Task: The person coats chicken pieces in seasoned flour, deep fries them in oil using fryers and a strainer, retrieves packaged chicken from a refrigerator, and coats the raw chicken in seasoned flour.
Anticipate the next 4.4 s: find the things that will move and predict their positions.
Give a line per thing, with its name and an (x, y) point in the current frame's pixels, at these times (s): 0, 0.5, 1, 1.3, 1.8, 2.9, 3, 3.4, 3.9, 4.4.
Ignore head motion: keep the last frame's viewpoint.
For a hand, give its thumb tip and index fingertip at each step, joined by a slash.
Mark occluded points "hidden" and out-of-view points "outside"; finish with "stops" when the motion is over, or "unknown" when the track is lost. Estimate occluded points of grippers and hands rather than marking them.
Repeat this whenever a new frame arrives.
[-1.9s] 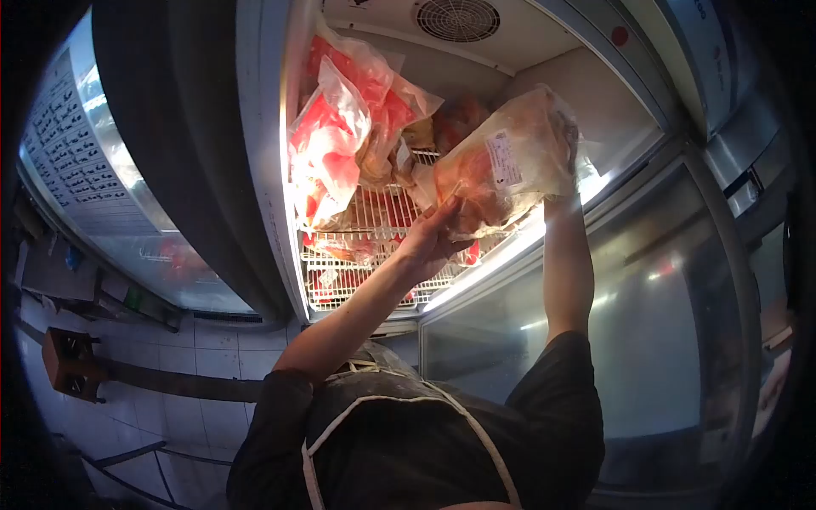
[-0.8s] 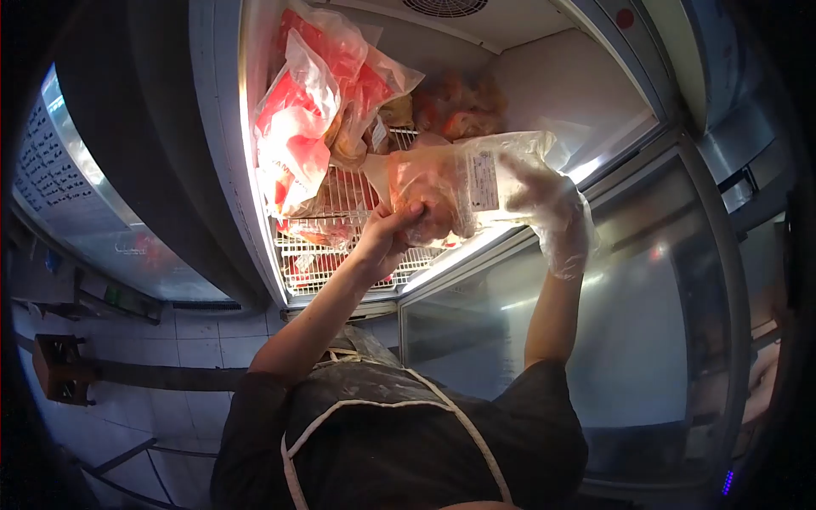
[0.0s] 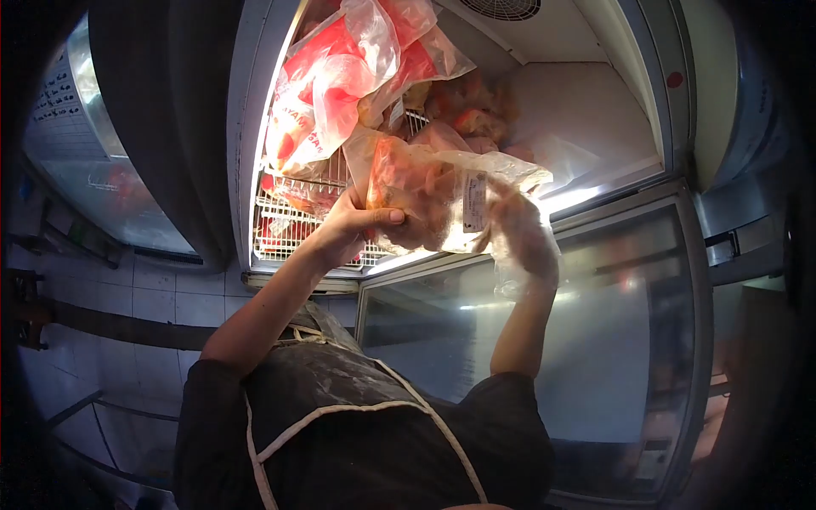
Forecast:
clear labeled bag of raw chicken: (444, 194) (419, 205) (409, 214) (404, 220) (412, 199) (451, 176) (450, 175) (471, 186) (509, 118) (502, 82)
raw chicken drumsticks: hidden hidden hidden hidden (460, 242) (515, 160) (519, 161) (523, 166) (603, 191) (587, 240)
left hand: (396, 216)/(404, 188) (391, 208)/(393, 198) (390, 205)/(379, 180) (381, 201)/(372, 173) (357, 178)/(365, 159) (438, 135)/(438, 134) (430, 130)/(433, 133) (462, 150)/(464, 157) (500, 60)/(498, 71) (509, 57)/(493, 39)
right hand: (496, 220)/(487, 199) (465, 201)/(442, 193) (431, 240)/(421, 220) (431, 239)/(427, 214) (484, 237)/(484, 219) (500, 188)/(501, 166) (514, 176)/(522, 152) (543, 178)/(540, 167) (630, 199)/(631, 193) (608, 251)/(611, 250)

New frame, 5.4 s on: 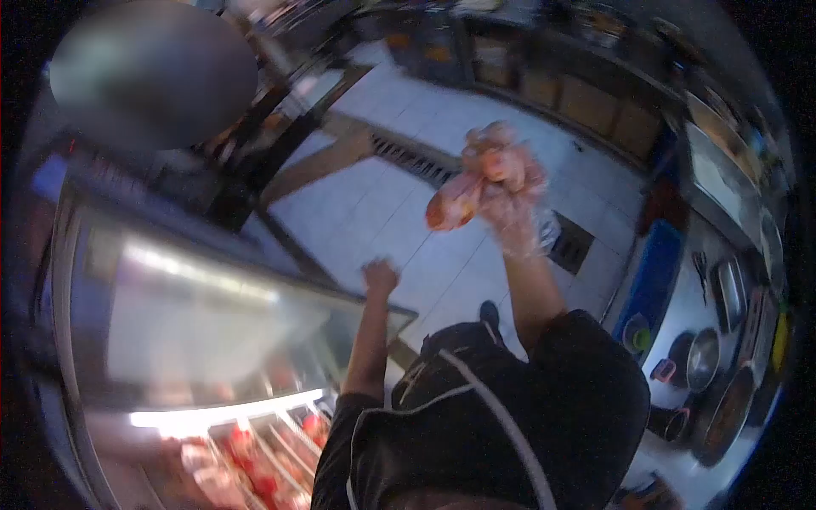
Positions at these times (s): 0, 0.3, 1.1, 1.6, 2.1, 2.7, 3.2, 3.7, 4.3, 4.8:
raw chicken drumsticks: (474, 187) (599, 121) (637, 77) (715, 99) (725, 94) (718, 81) (727, 117) (739, 132) (706, 111) (700, 137)
glass refrigerator door: (217, 325) (254, 276) hidden hidden (703, 159) stops
crumpled flour-coated plastic glove: hidden hidden (712, 113) (712, 113) (713, 119) (745, 129) (766, 246) (735, 271) stops
left hand: (394, 271)/(386, 263) (402, 278)/(397, 280) (471, 142)/(466, 143) (686, 70)/(688, 68) (706, 108)/(708, 108) (750, 112)/(750, 115) (780, 212)/(781, 217) (749, 160)/(751, 163) (677, 63)/(678, 64) (688, 81)/(688, 80)
right hand: (507, 163)/(489, 149) (613, 119)/(596, 107) (656, 67)/(651, 67) (727, 100)/(722, 102) (731, 104)/(728, 105) (722, 91)/(726, 106) (725, 133)/(723, 137) (746, 153)/(743, 156) (717, 110)/(717, 117) (688, 142)/(695, 142)

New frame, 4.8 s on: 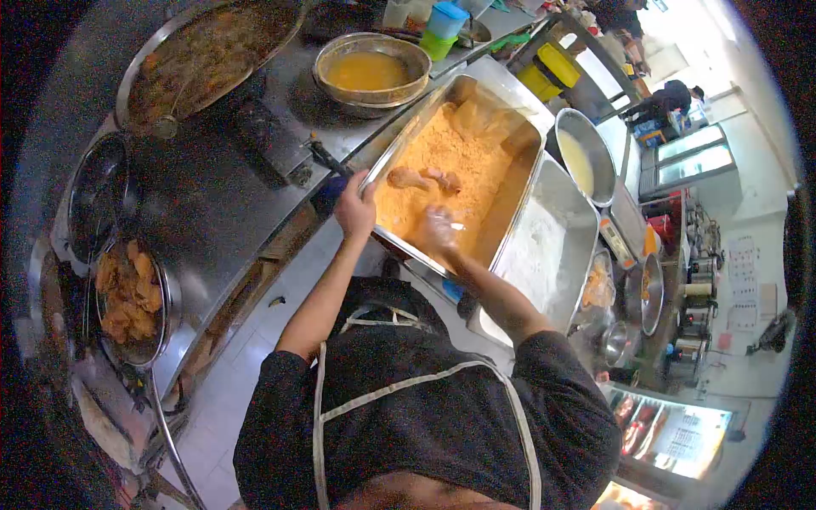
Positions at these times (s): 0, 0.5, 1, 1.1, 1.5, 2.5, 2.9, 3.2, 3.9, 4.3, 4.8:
raw chicken drumsticks: (423, 180) (416, 177) (412, 173) (394, 194) (394, 196) (393, 200) (442, 167) (444, 149) (440, 161) (438, 172) (435, 162)
right hand: (426, 221)/(431, 205) (419, 193)/(435, 176) (415, 167)/(422, 162) (387, 185)/(399, 176) (435, 152)/(442, 149) (384, 210)/(392, 200) (457, 165)/(451, 161) (396, 237)/(403, 227) (452, 154)/(453, 155) (441, 149)/(441, 154) (429, 152)/(431, 159)

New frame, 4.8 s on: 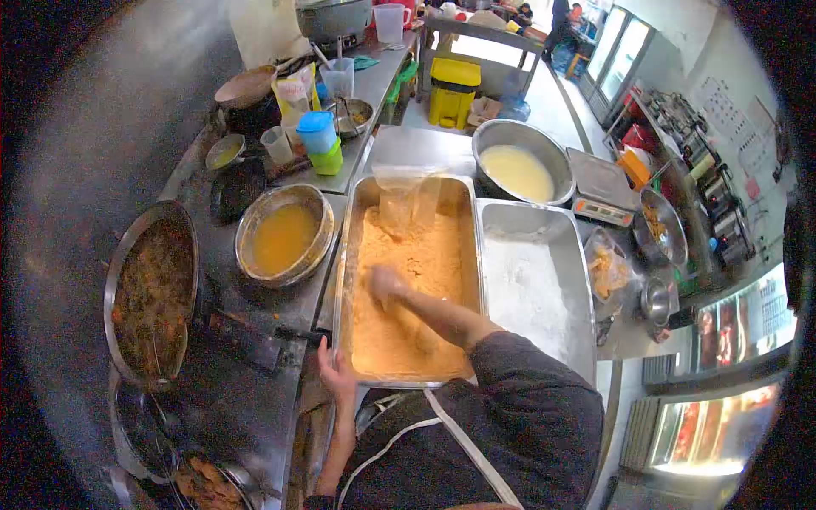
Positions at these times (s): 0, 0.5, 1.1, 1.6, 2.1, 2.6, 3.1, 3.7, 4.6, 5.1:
raw chicken drumsticks: (380, 291) (385, 284) (393, 274) (361, 289) (361, 289) (369, 283) (367, 294) (357, 303) (279, 231) (269, 239)
right hand: (373, 280)/(378, 283) (360, 330)/(361, 327) (389, 269)/(385, 269) (429, 362)/(430, 346) (391, 361)/(387, 356) (388, 264)/(389, 261) (374, 272)/(375, 277) (371, 282)/(371, 284) (278, 215)/(284, 213) (274, 230)/(269, 219)

